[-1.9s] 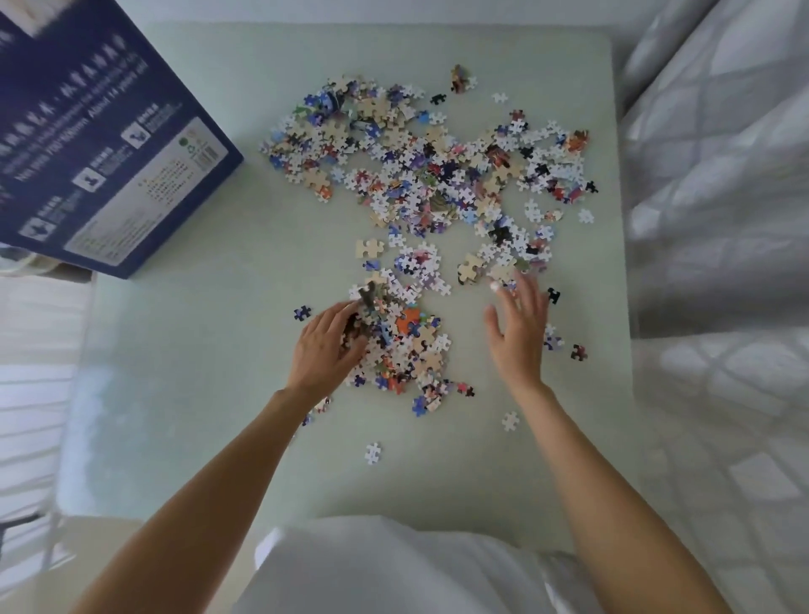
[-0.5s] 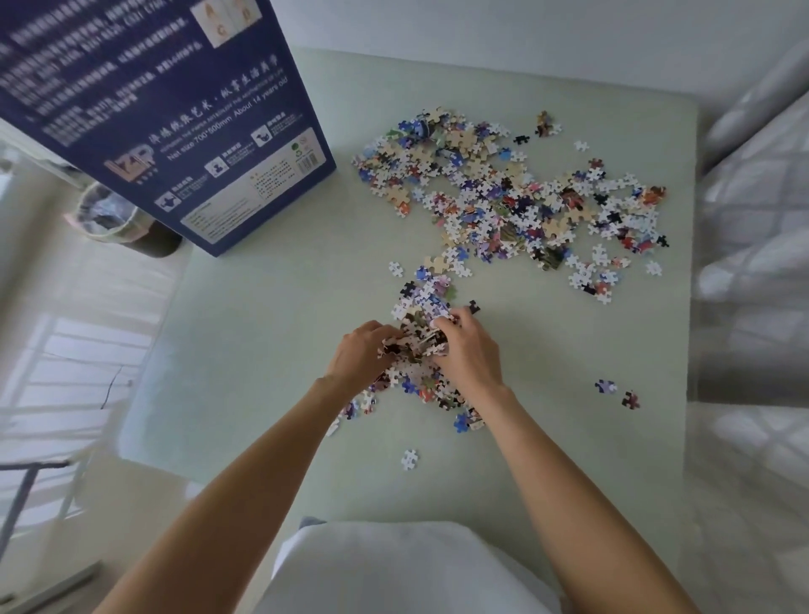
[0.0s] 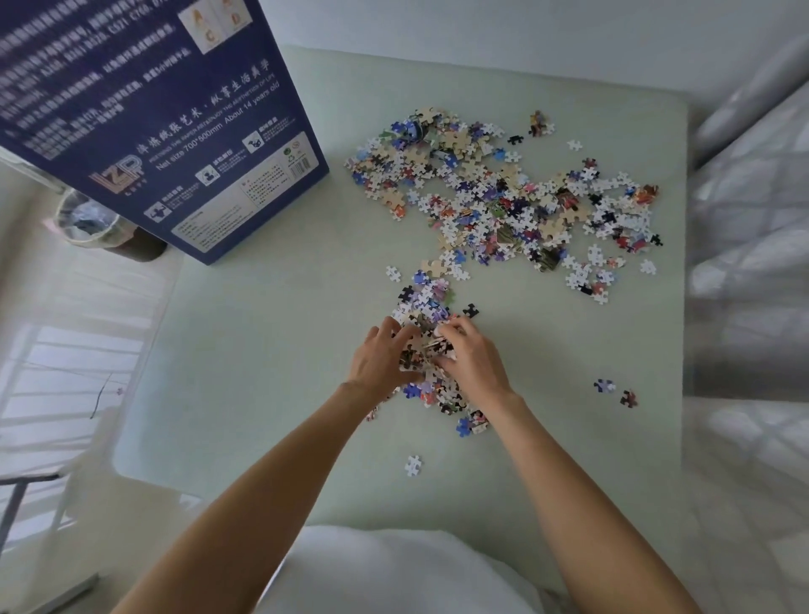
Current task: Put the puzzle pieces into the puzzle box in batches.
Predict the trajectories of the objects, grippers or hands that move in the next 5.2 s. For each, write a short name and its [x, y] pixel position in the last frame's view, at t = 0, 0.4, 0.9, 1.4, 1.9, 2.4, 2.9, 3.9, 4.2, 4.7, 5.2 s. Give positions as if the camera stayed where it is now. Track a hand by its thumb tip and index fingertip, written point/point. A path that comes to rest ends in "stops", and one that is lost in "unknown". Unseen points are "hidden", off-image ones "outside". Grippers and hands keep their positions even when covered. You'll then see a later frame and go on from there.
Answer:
handful of puzzle pieces: [411, 353] [409, 339] [353, 295] outside outside outside hidden hidden hidden hidden hidden
handful of puzzle pieces: [437, 347] [448, 340] [435, 302] outside outside outside hidden hidden hidden hidden hidden
left hand: [425, 375]/[419, 329] [410, 347]/[412, 332] [366, 300]/[372, 285] outside outside outside outside [202, 140]/[212, 128] [387, 341]/[392, 274] [402, 393]/[423, 318] [403, 389]/[414, 320]
right hand: [437, 358]/[438, 333] [441, 346]/[445, 324] [411, 308]/[426, 282] outside outside outside outside [340, 191]/[330, 175] [462, 374]/[485, 339] [453, 412]/[486, 384] [409, 394]/[432, 311]

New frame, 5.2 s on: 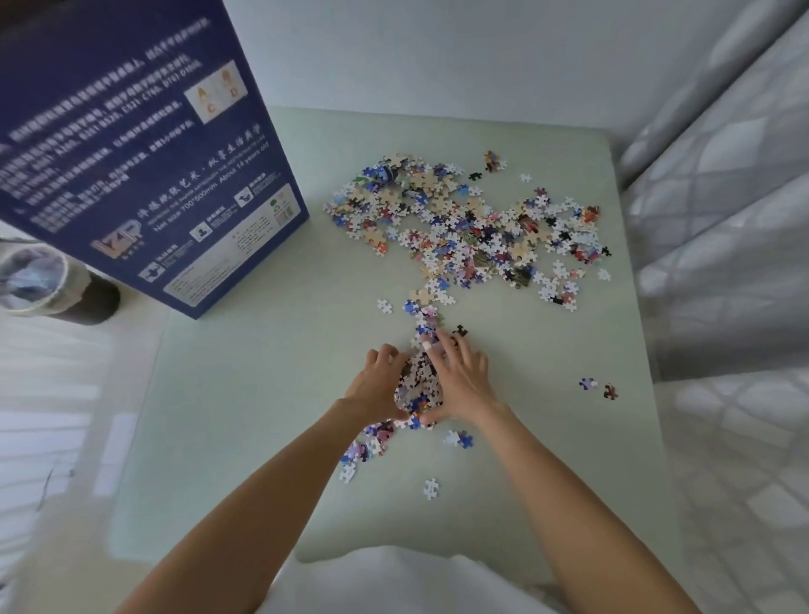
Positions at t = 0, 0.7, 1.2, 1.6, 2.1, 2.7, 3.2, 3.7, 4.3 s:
handful of puzzle pieces: hidden [394, 381] [385, 380] [381, 373] [333, 338] outside hidden hidden hidden
handful of puzzle pieces: hidden [424, 378] [429, 379] [437, 378] [433, 335] outside outside outside hidden
left hand: [411, 415]/[411, 347] [411, 393]/[399, 366] [396, 384]/[384, 375] [387, 374]/[388, 367] [343, 337]/[343, 329] outside outside outside [38, 76]/[51, 57]
right hand: [418, 418]/[427, 336] [414, 395]/[426, 363] [415, 392]/[432, 364] [420, 386]/[439, 362] [411, 346]/[430, 318] [173, 21]/[195, 10] outside outside [182, 116]/[173, 89]

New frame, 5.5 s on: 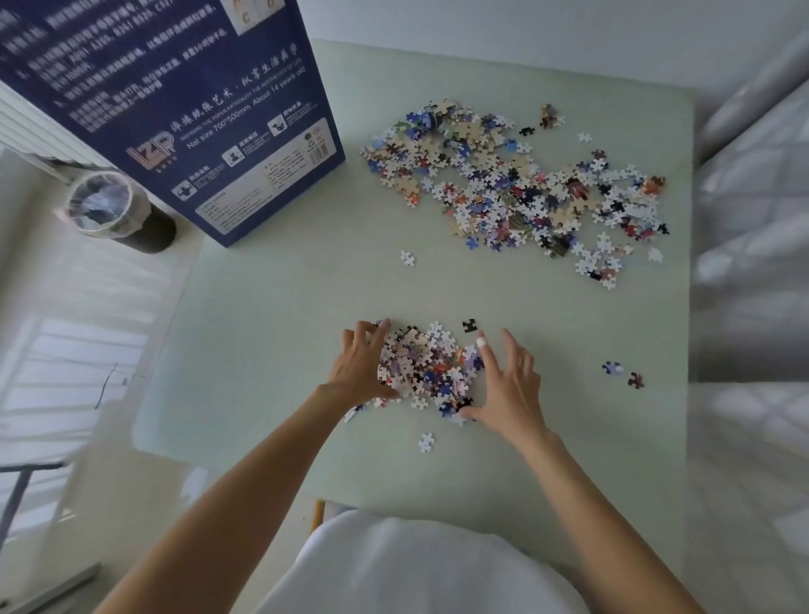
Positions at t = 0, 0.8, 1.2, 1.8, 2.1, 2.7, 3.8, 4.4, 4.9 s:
handful of puzzle pieces: hidden hidden hidden [395, 349] [387, 340] [364, 310] outside hidden hidden
handful of puzzle pieces: hidden hidden hidden [422, 356] [430, 348] [425, 323] outside outside hidden
left hand: [400, 395]/[387, 317] [401, 375]/[400, 326] [403, 384]/[397, 325] [401, 355]/[399, 336] [392, 342]/[391, 333] [368, 315]/[368, 305] outside outside outside
right hand: [454, 412]/[477, 333] [409, 383]/[415, 307] [411, 372]/[420, 329] [404, 360]/[417, 336] [415, 352]/[426, 333] [406, 327]/[422, 308] outside outside outside

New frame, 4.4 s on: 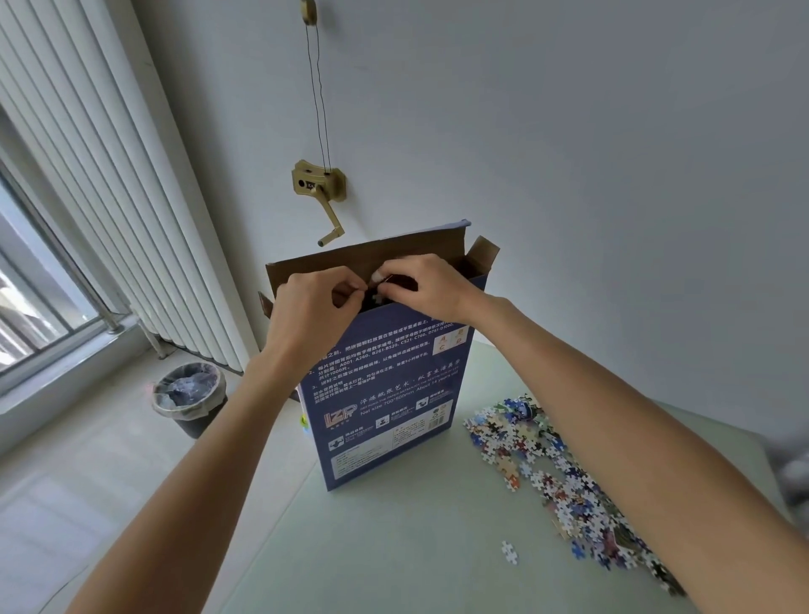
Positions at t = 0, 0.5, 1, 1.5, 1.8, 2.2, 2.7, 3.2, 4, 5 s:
left hand: [359, 286]/[364, 282] [375, 294]/[376, 284] [443, 404]/[447, 393] outside outside outside outside outside outside outside
right hand: [379, 284]/[370, 282] [389, 275]/[390, 270] [497, 461]/[489, 447] outside outside outside outside outside outside outside

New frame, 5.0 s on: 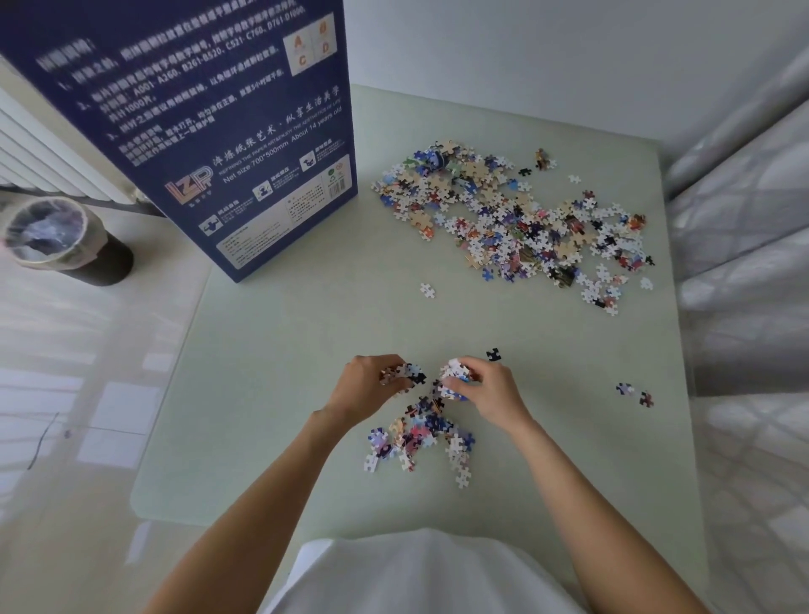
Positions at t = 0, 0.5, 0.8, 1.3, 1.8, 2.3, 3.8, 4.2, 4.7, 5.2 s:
handful of puzzle pieces: [403, 373] [351, 252] [262, 25] outside hidden hidden hidden hidden hidden hidden
handful of puzzle pieces: [455, 377] [445, 281] [380, 32] outside outside hidden hidden hidden hidden hidden
large pile of puzzle pieces: [509, 222] [509, 222] [509, 222] [509, 222] [509, 222] [509, 222] [509, 222] [509, 222] [504, 211] [475, 216]
left hand: [409, 377]/[405, 370] [362, 259]/[357, 250] [274, 32]/[268, 31] outside outside outside [325, 319]/[290, 288] [443, 349]/[444, 339] [427, 201]/[411, 170] [429, 152]/[416, 134]
right hand: [444, 378]/[453, 360] [431, 284]/[431, 272] [359, 38]/[352, 14] outside outside outside [420, 321]/[422, 285] [470, 356]/[465, 347] [517, 171]/[525, 147] [456, 140]/[448, 127]

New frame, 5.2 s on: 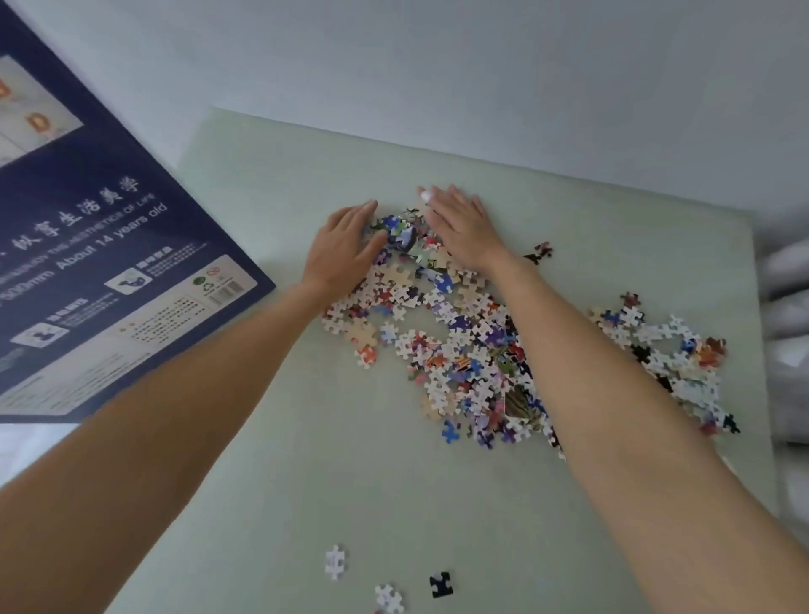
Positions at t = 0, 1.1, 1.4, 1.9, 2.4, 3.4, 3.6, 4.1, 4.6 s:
large pile of puzzle pieces: [449, 323] [375, 552] [375, 552] [377, 541] [406, 532] [389, 546] [389, 546] [407, 538] [419, 542]
left hand: [385, 227]/[373, 198] [374, 269]/[355, 227] [415, 263]/[414, 228] [341, 379]/[358, 336] [366, 482]/[392, 439] [609, 342]/[617, 295] [647, 326]/[647, 278] [556, 462]/[570, 424] [518, 467]/[525, 427]
right hand: [428, 209]/[421, 186] [519, 322]/[523, 288] [527, 273]/[554, 234] [383, 487]/[378, 428] [521, 422]/[532, 379] [713, 388]/[760, 362] [698, 350]/[726, 317] [554, 481]/[562, 438] [689, 473]/[677, 447]

